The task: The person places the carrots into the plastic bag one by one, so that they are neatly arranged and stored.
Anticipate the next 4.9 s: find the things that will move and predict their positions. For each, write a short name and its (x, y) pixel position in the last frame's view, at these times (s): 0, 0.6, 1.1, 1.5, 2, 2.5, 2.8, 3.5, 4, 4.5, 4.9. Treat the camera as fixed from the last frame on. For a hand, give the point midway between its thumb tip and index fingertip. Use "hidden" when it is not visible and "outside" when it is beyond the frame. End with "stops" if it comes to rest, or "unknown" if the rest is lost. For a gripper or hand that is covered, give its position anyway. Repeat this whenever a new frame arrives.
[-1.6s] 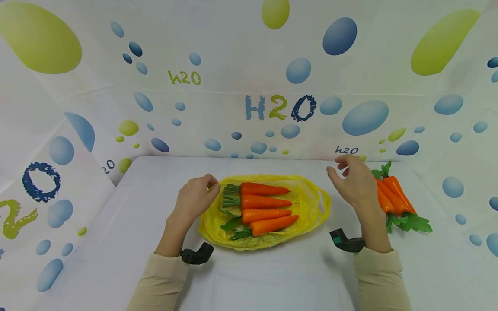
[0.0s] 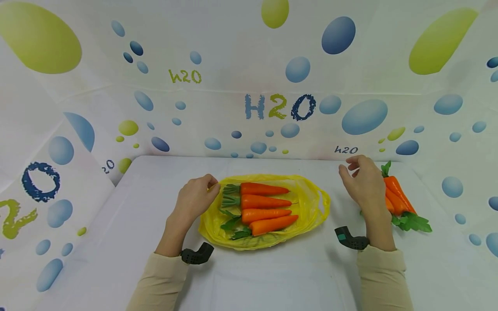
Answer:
right hand: (339, 165) (340, 166) (337, 166) (335, 166) (338, 167) (345, 169) (349, 173) (354, 183) (357, 188) (360, 193) (356, 197)

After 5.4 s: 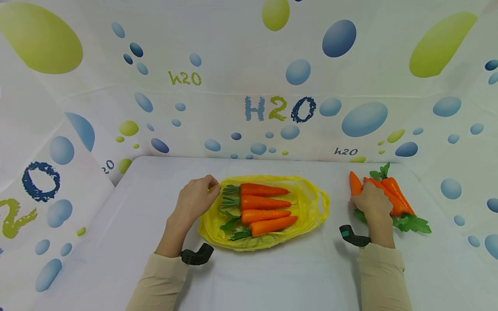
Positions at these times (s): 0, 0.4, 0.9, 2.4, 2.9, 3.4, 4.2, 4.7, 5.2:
thick orange carrot with green leaves: (356, 187) (355, 183) (354, 175) (340, 156) (329, 154) (317, 155) (293, 165) (274, 175) (263, 195)
right hand: (352, 197) (352, 192) (350, 183) (336, 165) (326, 163) (316, 164) (294, 172) (276, 182) (268, 199)

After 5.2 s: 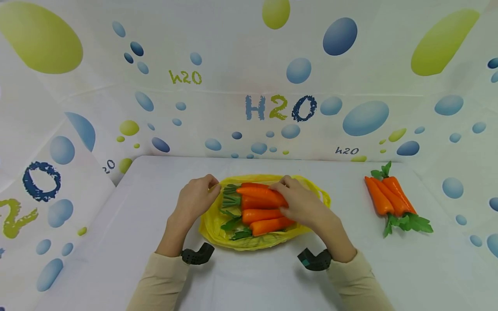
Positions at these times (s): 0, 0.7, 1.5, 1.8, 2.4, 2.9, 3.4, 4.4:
thick orange carrot with green leaves: (264, 194) (264, 213) (267, 212) stops
right hand: (269, 199) (272, 213) (272, 212) (273, 207) (289, 185) (316, 168) (337, 164) (358, 170)

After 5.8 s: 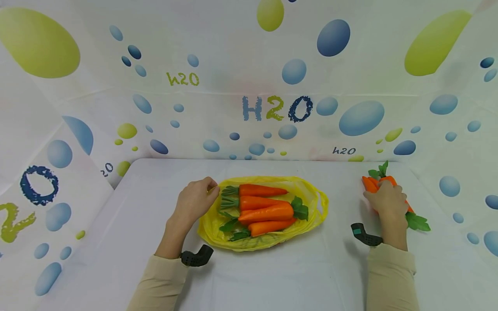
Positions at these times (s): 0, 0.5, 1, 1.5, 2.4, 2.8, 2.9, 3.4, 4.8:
slim orange carrot with green leaves: (370, 187) (369, 188) (367, 190) (366, 191) (362, 186) (360, 183) (360, 182) (356, 182) (347, 166)
right hand: (367, 191) (368, 195) (364, 202) (364, 200) (359, 190) (357, 188) (357, 188) (355, 188) (346, 178)

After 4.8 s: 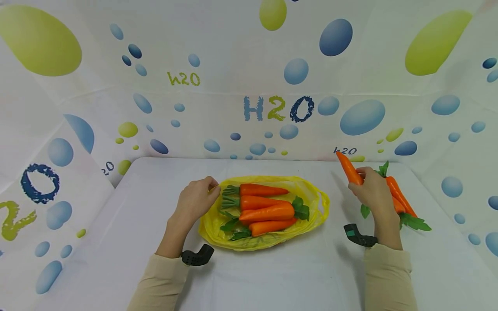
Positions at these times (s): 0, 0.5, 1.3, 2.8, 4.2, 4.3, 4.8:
slim orange carrot with green leaves: (350, 171) (346, 169) hidden (328, 165) (301, 171) (300, 172) (297, 174)

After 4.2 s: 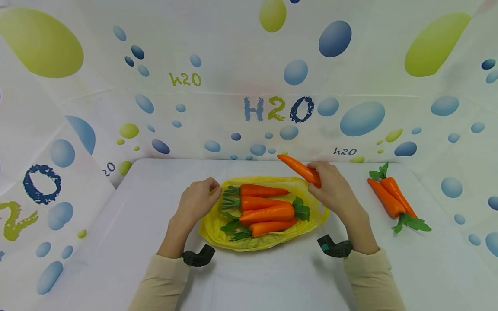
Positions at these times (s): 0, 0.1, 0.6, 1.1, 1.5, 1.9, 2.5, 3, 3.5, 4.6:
slim orange carrot with green leaves: (301, 170) (300, 171) (297, 173) (296, 174) (295, 174) (282, 178) (266, 190) (262, 197) (264, 204) (264, 205)
right hand: (304, 176) (302, 177) (299, 179) (298, 180) (297, 180) (285, 182) (270, 191) (266, 198) stops

